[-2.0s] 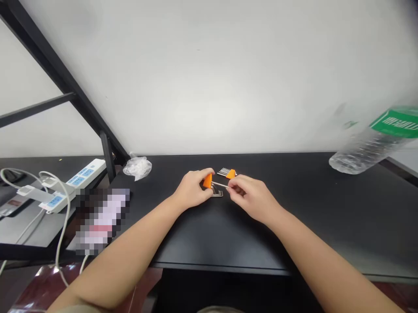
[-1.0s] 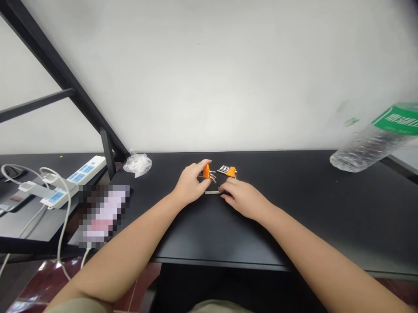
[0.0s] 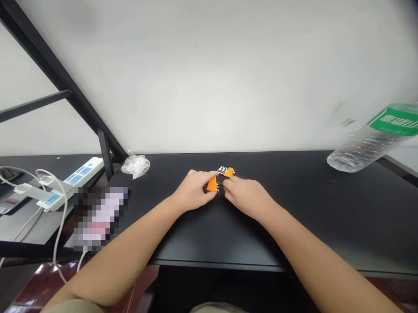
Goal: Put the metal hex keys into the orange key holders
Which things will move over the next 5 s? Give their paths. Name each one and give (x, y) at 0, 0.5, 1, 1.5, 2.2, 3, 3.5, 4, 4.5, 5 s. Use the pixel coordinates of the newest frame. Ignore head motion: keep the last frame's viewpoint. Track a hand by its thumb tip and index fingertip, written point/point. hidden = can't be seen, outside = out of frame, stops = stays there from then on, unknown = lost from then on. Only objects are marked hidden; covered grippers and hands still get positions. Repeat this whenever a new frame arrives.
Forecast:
orange hex key holder: (212, 184) (212, 186) (211, 184) (211, 186) (207, 181) (203, 173) (204, 175) (204, 175) (209, 181) (197, 165)
left hand: (214, 191)/(220, 177) (214, 193)/(221, 179) (213, 191)/(221, 177) (212, 192)/(220, 179) (210, 190)/(215, 179) (204, 181)/(207, 162) (206, 184)/(210, 169) (206, 183)/(208, 168) (212, 189)/(216, 177) (204, 172)/(200, 159)
right hand: (228, 190)/(231, 194) (229, 190)/(230, 194) (229, 188)/(233, 193) (233, 188)/(235, 193) (215, 177)/(213, 178) (225, 186)/(224, 189) (223, 177)/(221, 183) (223, 178)/(223, 183) (216, 181)/(216, 183) (223, 197)/(224, 197)

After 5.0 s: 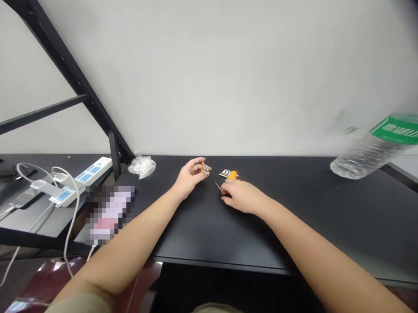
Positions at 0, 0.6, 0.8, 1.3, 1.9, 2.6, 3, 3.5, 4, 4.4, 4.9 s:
orange hex key holder: (202, 167) (208, 175) (209, 177) (213, 180) (214, 185) (213, 183) (215, 189) (211, 182) (209, 178) (213, 181) (214, 181)
left hand: (209, 173)/(205, 161) (214, 184)/(213, 169) (215, 186)/(215, 170) (215, 190)/(220, 172) (215, 193)/(225, 178) (214, 191)/(222, 177) (218, 196)/(226, 186) (214, 188)/(220, 177) (210, 186)/(214, 167) (213, 188)/(220, 174) (214, 190)/(220, 175)
right hand: (227, 199)/(229, 199) (231, 197)/(231, 198) (231, 190)/(231, 192) (229, 191)/(228, 191) (229, 193)/(228, 191) (230, 191)/(230, 191) (225, 185)/(225, 189) (225, 192)/(225, 193) (230, 189)/(229, 188) (226, 190)/(228, 190) (224, 187)/(230, 189)

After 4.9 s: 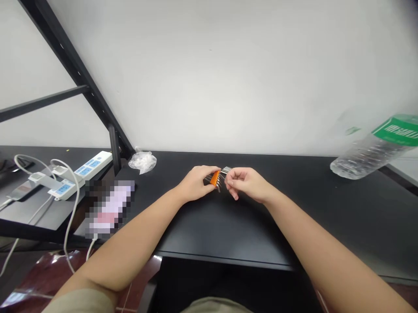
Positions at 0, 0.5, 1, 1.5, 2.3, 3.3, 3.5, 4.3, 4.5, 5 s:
orange hex key holder: (215, 177) (215, 179) (213, 179) (218, 182) (205, 177) (196, 166) stops
orange hex key holder: hidden hidden hidden hidden (233, 172) (217, 183) stops
bunch of metal hex keys: (227, 170) hidden hidden hidden (226, 173) (213, 183) (214, 183) (215, 184) (225, 181) (230, 175)
left hand: (215, 186)/(222, 171) (216, 188)/(222, 173) (214, 185)/(221, 174) (218, 188)/(226, 175) (203, 180)/(210, 169) (221, 187)/(217, 185) stops
right hand: (226, 183)/(231, 185) (232, 177)/(231, 181) (228, 178)/(229, 184) (223, 175)/(224, 179) (238, 177)/(235, 173) (221, 181)/(222, 182) (223, 180)/(224, 183) (223, 178)/(227, 180) (228, 177)/(230, 180) (237, 170)/(238, 173)

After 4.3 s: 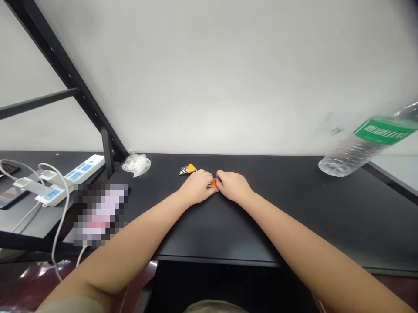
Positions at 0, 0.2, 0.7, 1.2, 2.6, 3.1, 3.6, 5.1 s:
orange hex key holder: (214, 184) (215, 185) (214, 185) (210, 183) (208, 186) (209, 185) (207, 182) (205, 176)
bunch of metal hex keys: (210, 185) (219, 182) (225, 176) (223, 175) (225, 177) (224, 177) (223, 177) (217, 183)
left hand: (218, 189)/(212, 189) (218, 190)/(211, 189) (217, 190)/(211, 188) (214, 190)/(212, 179) (212, 192)/(213, 179) (212, 192)/(214, 175) (209, 189)/(211, 172) (208, 180)/(209, 178)
right hand: (218, 179)/(222, 182) (223, 178)/(225, 181) (231, 171)/(232, 174) (228, 182)/(228, 183) (236, 182)/(232, 181) unknown

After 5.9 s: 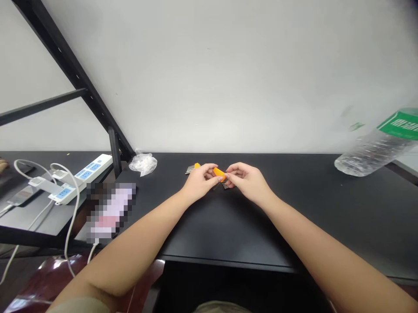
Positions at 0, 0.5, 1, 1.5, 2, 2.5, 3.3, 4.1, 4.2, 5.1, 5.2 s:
left hand: (224, 180)/(220, 167) (218, 181)/(219, 167) (216, 179)/(218, 165) (218, 182)/(222, 167) (220, 182)/(222, 169) (222, 185)/(223, 170) (215, 179)/(219, 165) (221, 184)/(224, 168) (219, 181)/(222, 163) stops
right hand: (227, 175)/(228, 174) (233, 186)/(230, 185) (237, 186)/(238, 189) (231, 180)/(228, 183) (226, 175)/(226, 173) (229, 179)/(228, 187) (240, 184)/(239, 185) (233, 179)/(229, 181) (236, 181)/(232, 183) (240, 182)/(239, 183) (240, 179)/(238, 179)

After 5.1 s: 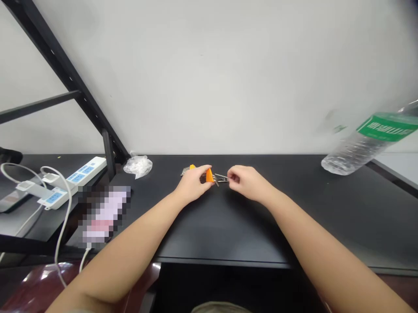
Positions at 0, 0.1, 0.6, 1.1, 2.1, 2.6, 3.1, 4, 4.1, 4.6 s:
left hand: (212, 183)/(214, 168) (212, 184)/(214, 168) (213, 185)/(216, 170) (216, 188)/(218, 173) (213, 187)/(216, 172) (214, 188)/(217, 173) (216, 190)/(219, 175) (213, 180)/(212, 165) (214, 182)/(213, 166) (213, 187)/(218, 171)
right hand: (233, 182)/(233, 183) (234, 179)/(232, 180) (233, 179)/(229, 181) (228, 179)/(222, 182) (230, 179)/(228, 183) (230, 174)/(226, 179) (226, 178)/(221, 181) (229, 185)/(228, 186) (231, 187)/(231, 189) (230, 183)/(227, 184)

